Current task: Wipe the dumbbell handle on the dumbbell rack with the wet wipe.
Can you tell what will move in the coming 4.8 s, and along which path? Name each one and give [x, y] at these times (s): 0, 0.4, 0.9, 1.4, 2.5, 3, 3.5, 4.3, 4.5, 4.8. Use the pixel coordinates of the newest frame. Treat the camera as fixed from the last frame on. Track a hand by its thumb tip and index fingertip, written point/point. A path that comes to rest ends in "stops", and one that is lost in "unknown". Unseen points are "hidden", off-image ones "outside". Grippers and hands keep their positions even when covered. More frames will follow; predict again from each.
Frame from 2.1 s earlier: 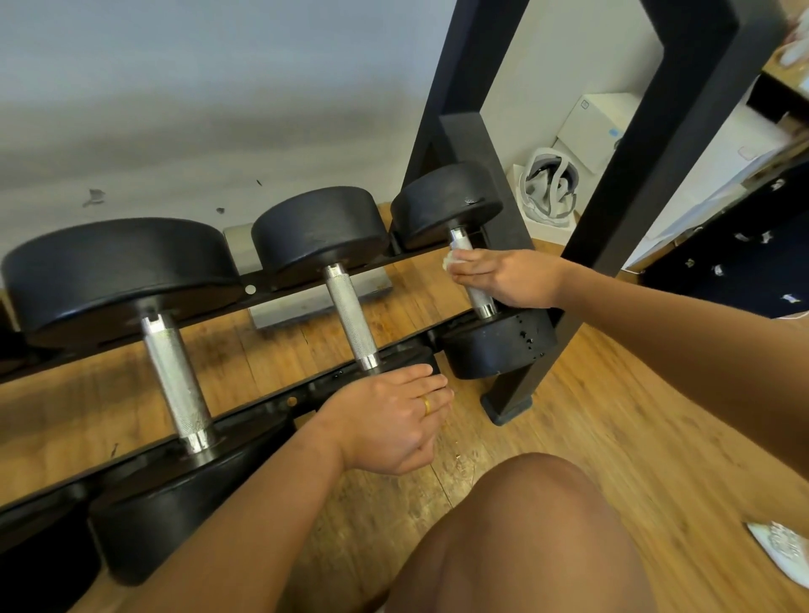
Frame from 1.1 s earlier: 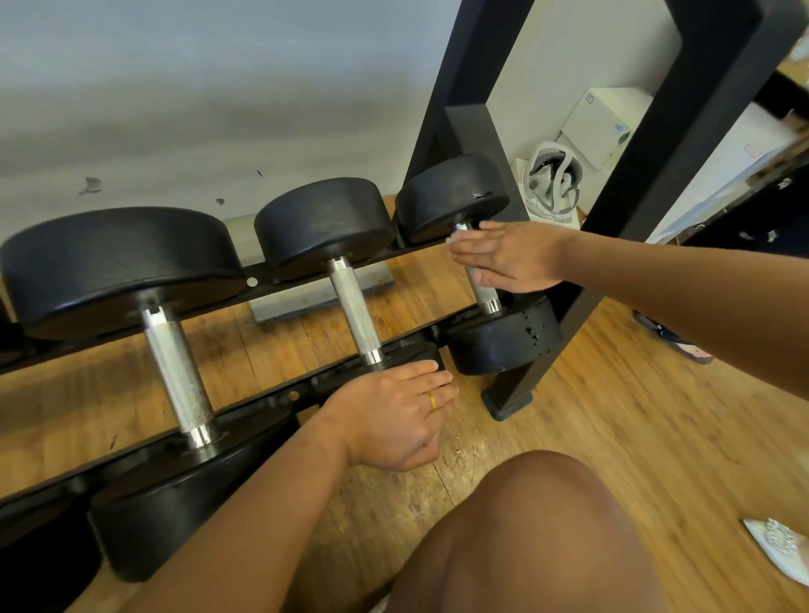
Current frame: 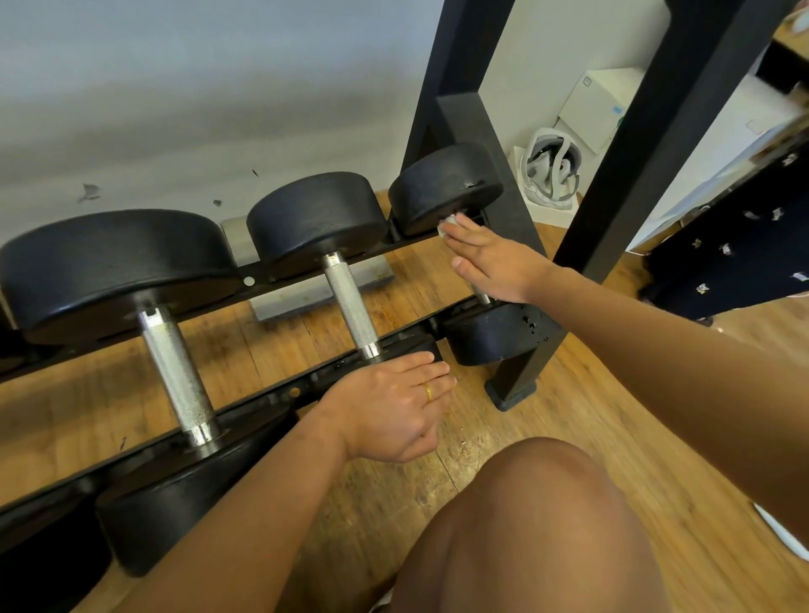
white wet wipe: [446, 225] [454, 240] [456, 269] [406, 282] [363, 272] [352, 262] [355, 271] [365, 271] [355, 263] [358, 268]
left hand: [436, 415]/[443, 386] [436, 416]/[445, 385] [434, 429]/[440, 384] [270, 486]/[271, 421] [259, 495]/[271, 427] stops
right hand: [452, 261]/[446, 235] [476, 262]/[455, 246] [471, 282]/[454, 263] [417, 281]/[406, 271] [371, 280]/[366, 268] [353, 268]/[348, 257] [346, 258]/[343, 259] [357, 267]/[351, 258] [353, 270]/[348, 260] [354, 265]/[354, 259]

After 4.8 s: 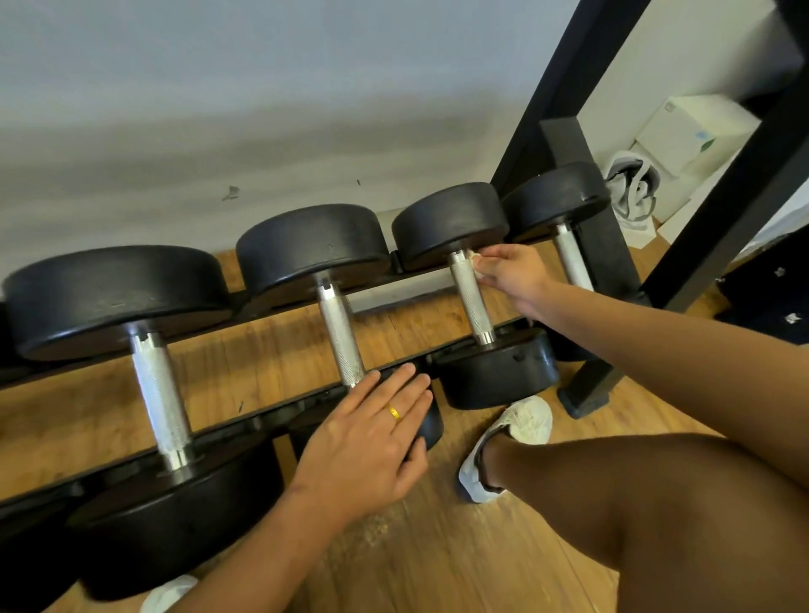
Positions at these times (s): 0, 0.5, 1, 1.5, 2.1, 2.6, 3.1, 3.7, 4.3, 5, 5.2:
white wet wipe: [477, 265] [478, 270] [483, 281] [499, 317] [476, 260] [476, 269] [499, 330] [468, 261] [468, 265] [499, 332] [486, 297]
left hand: [417, 438]/[422, 392] [417, 437]/[427, 401] [417, 437]/[427, 412] stops
right hand: [473, 263]/[474, 257] [477, 271]/[472, 264] [483, 286]/[478, 277] [497, 319]/[488, 311] [472, 260]/[471, 252] [474, 270]/[470, 263] [497, 330]/[495, 325] [468, 257]/[467, 251] [469, 262]/[468, 262] [492, 332]/[495, 328] [487, 303]/[489, 302]

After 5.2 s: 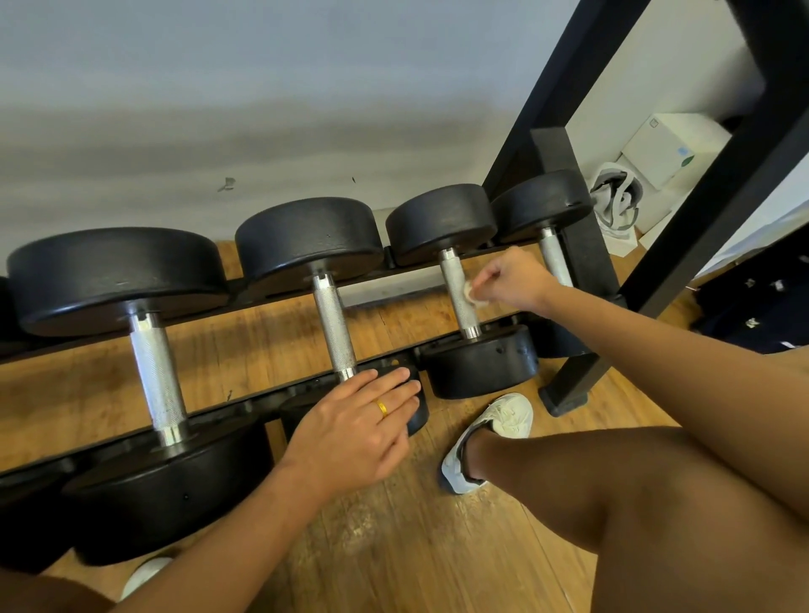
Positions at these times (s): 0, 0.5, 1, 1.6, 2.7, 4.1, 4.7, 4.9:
white wet wipe: [473, 293] [462, 264] [461, 267] [481, 324] [455, 265] [441, 286] [451, 311] [454, 314]
right hand: [474, 299]/[475, 298] [459, 271]/[459, 267] [459, 271]/[458, 268] [480, 324]/[481, 326] [457, 275]/[456, 270] [460, 310]/[443, 291] [468, 335]/[445, 322] [471, 337]/[448, 328]

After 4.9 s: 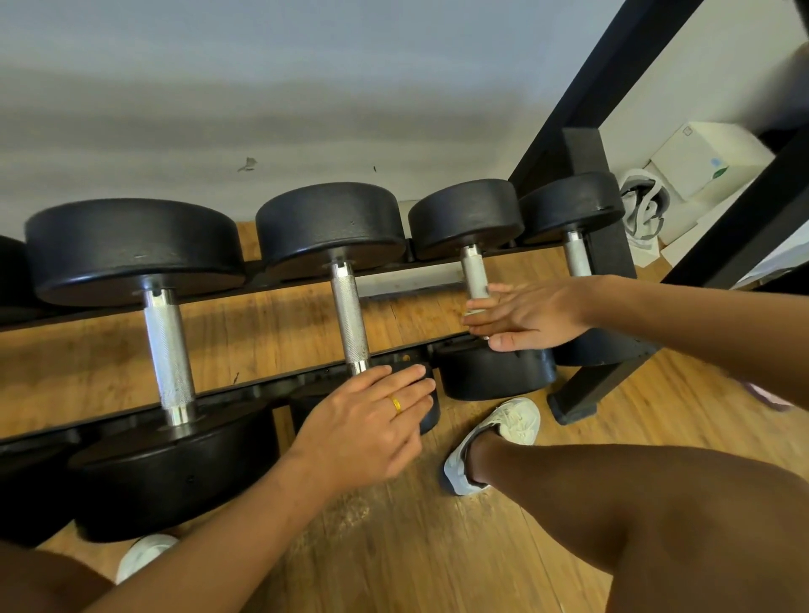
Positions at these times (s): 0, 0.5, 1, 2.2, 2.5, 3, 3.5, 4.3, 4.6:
white wet wipe: [473, 313] [453, 265] [450, 269] [464, 310] [448, 309] [377, 310] [361, 308] [363, 287] [357, 281]
left hand: [417, 422]/[428, 398] [417, 421]/[428, 396] [417, 421]/[428, 396] [415, 421]/[426, 397] [413, 429]/[421, 398] [268, 465]/[285, 416] [249, 475]/[274, 420] [237, 491]/[257, 440] [238, 487]/[256, 437]
right hand: [489, 338]/[465, 327] [476, 302]/[454, 264] [472, 298]/[448, 266] [502, 316]/[462, 323] [468, 307]/[434, 298] [387, 295]/[375, 282] [367, 303]/[361, 298] [365, 282]/[358, 274] [359, 276]/[354, 265]

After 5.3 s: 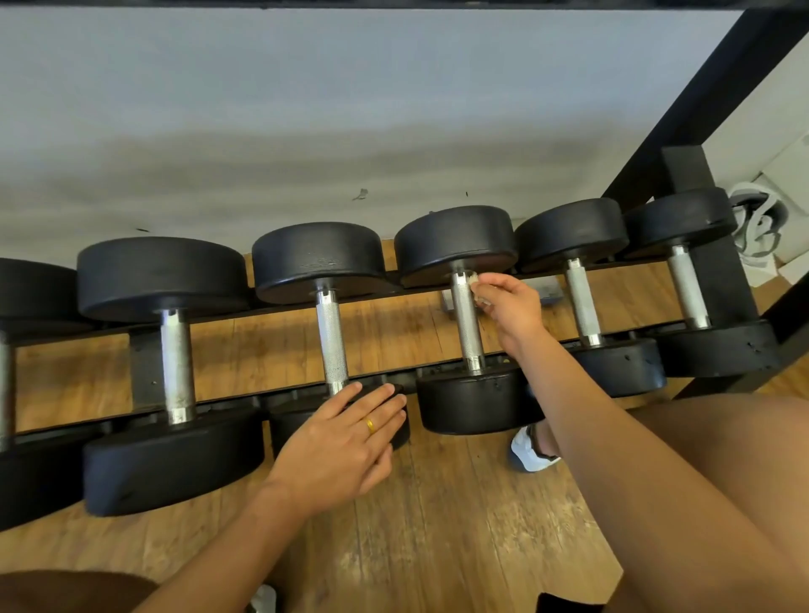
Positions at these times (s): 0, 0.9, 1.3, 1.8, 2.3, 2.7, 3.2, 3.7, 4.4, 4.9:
white wet wipe: [478, 292] [476, 291] [477, 290] [479, 295] [478, 299] [477, 294] [484, 327] [490, 352] [475, 296] [480, 323]
right hand: [471, 288]/[475, 280] [486, 290]/[474, 274] [477, 286]/[471, 277] [476, 292]/[471, 284] [475, 296]/[473, 284] [476, 291]/[476, 281] [482, 328]/[478, 321] [487, 357]/[483, 345] [478, 294]/[474, 285] [482, 327]/[478, 320]

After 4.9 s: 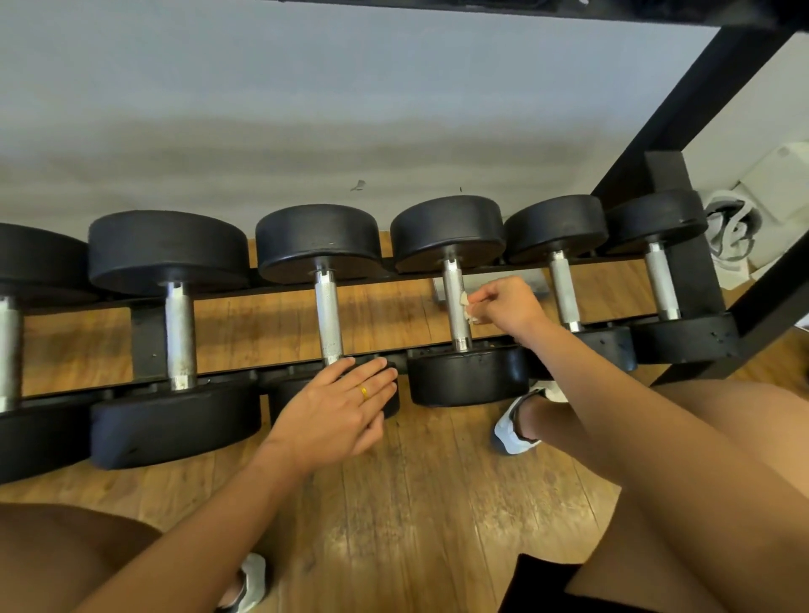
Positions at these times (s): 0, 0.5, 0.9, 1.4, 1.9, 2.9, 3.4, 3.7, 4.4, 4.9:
white wet wipe: [469, 307] [476, 333] [458, 270] [462, 289] [471, 338] [454, 270] [454, 282] [465, 338] [448, 276] [446, 294]
right hand: [470, 311]/[468, 304] [474, 332]/[470, 328] [460, 266]/[458, 262] [464, 286]/[462, 282] [472, 342]/[473, 337] [457, 276]/[458, 271] [460, 291]/[460, 287] [467, 343]/[472, 335] [489, 309]/[449, 280] [504, 314]/[451, 291]

